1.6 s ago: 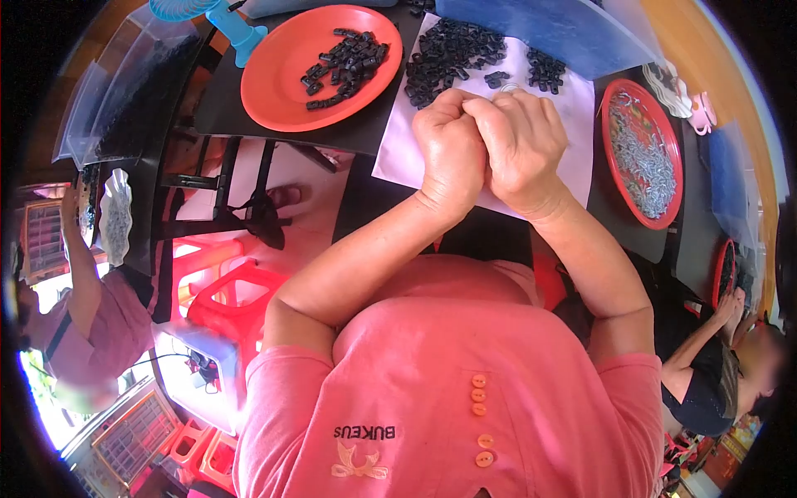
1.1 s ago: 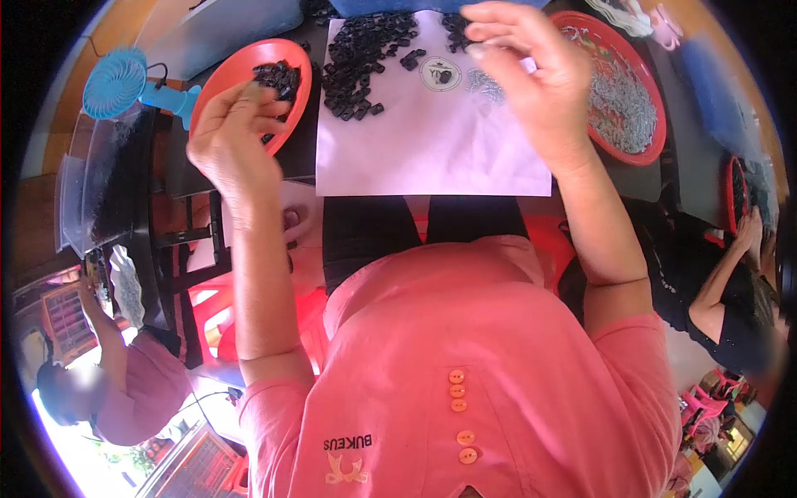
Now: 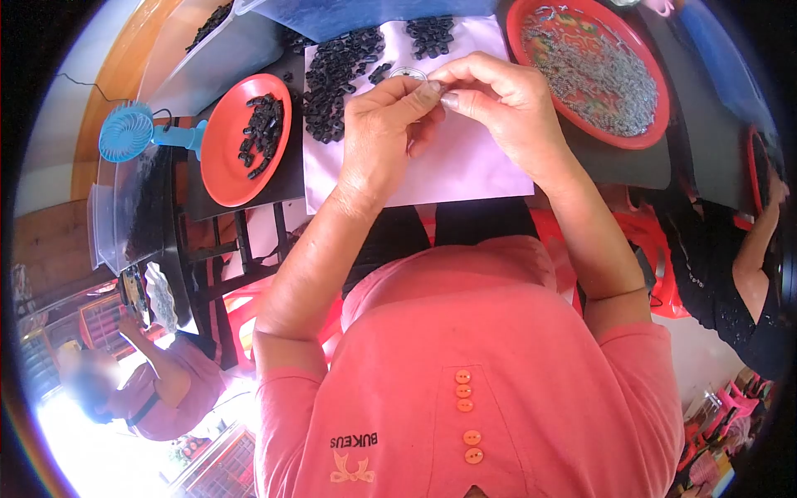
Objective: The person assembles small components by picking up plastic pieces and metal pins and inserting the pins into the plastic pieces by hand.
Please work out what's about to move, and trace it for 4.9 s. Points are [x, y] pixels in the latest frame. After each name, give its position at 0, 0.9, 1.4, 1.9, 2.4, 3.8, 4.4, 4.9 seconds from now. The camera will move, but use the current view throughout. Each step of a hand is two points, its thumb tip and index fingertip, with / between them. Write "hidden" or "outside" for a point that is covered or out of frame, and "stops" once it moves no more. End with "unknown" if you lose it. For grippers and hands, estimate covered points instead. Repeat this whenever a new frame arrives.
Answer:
black plastic housing piece: hidden hidden [384, 94] [413, 108] [402, 126] [360, 134] [342, 89] [325, 95]
small metal pin: hidden [435, 95] [433, 100] [421, 106] [402, 123] hidden hidden hidden
left hand: [432, 85]/[440, 98] [383, 102]/[385, 89] [387, 101]/[376, 92] [399, 108]/[415, 112] [385, 128]/[403, 134] [346, 140]/[360, 140] [330, 101]/[349, 95] [311, 102]/[328, 96]
right hand: [449, 98]/[441, 81] [442, 99]/[438, 89] [441, 104]/[438, 95] [432, 107]/[427, 97] [415, 122]/[411, 114] [379, 79]/[370, 77] [367, 159]/[348, 156] [359, 178]/[345, 171]

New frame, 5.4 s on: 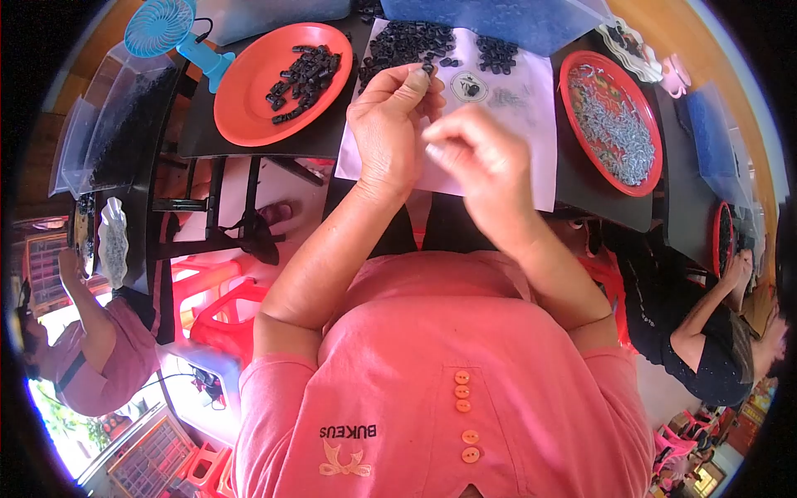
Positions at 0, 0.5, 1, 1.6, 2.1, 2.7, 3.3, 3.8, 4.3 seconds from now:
black plastic housing piece: [428, 68] [450, 94] [450, 97] [455, 101] [461, 108] [460, 107] hidden hidden [446, 103]
small black plastic insert: hidden [465, 88] [457, 93] [462, 99] [466, 105] [465, 106] hidden hidden hidden
left hand: [416, 69]/[426, 69] [438, 94]/[445, 96] [439, 99]/[445, 98] [445, 99]/[451, 101] [457, 109]/[459, 109] [453, 110]/[455, 113] [445, 110]/[452, 114] [428, 103]/[439, 105] [440, 109]/[447, 105]
right hand: [436, 145]/[439, 139] [474, 90]/[457, 79] [461, 90]/[451, 86] [470, 96]/[454, 89] [471, 101]/[458, 94] [468, 103]/[455, 98] [450, 117]/[444, 99] [427, 117]/[427, 89] [452, 112]/[434, 83]

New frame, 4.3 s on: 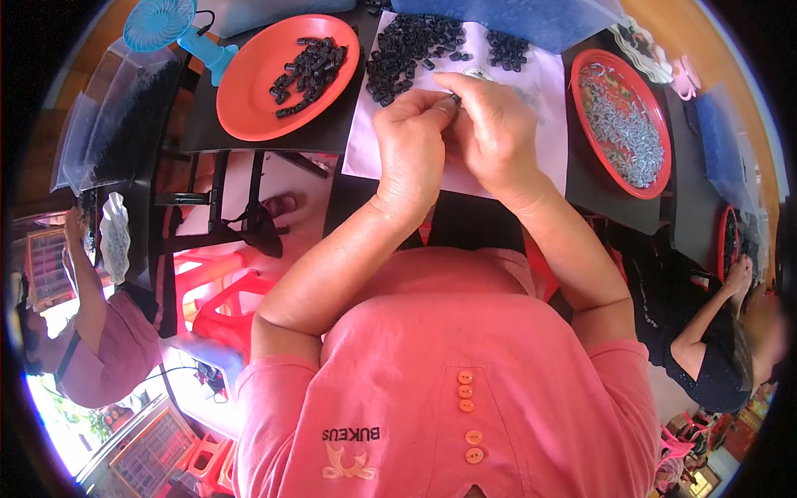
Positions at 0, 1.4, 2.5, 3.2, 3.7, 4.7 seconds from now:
black plastic housing piece: [456, 100] [464, 108] [466, 114] [466, 114] [467, 117] hidden
left hand: [449, 105]/[457, 101] [457, 109]/[464, 116] [463, 121]/[467, 120] [462, 120]/[464, 124] [460, 118]/[463, 130] [446, 119]/[456, 120]
right hand: [463, 109]/[445, 79] [490, 108]/[466, 91] [483, 107]/[462, 101] [476, 105]/[464, 96] [466, 122]/[463, 112] [448, 133]/[452, 109]

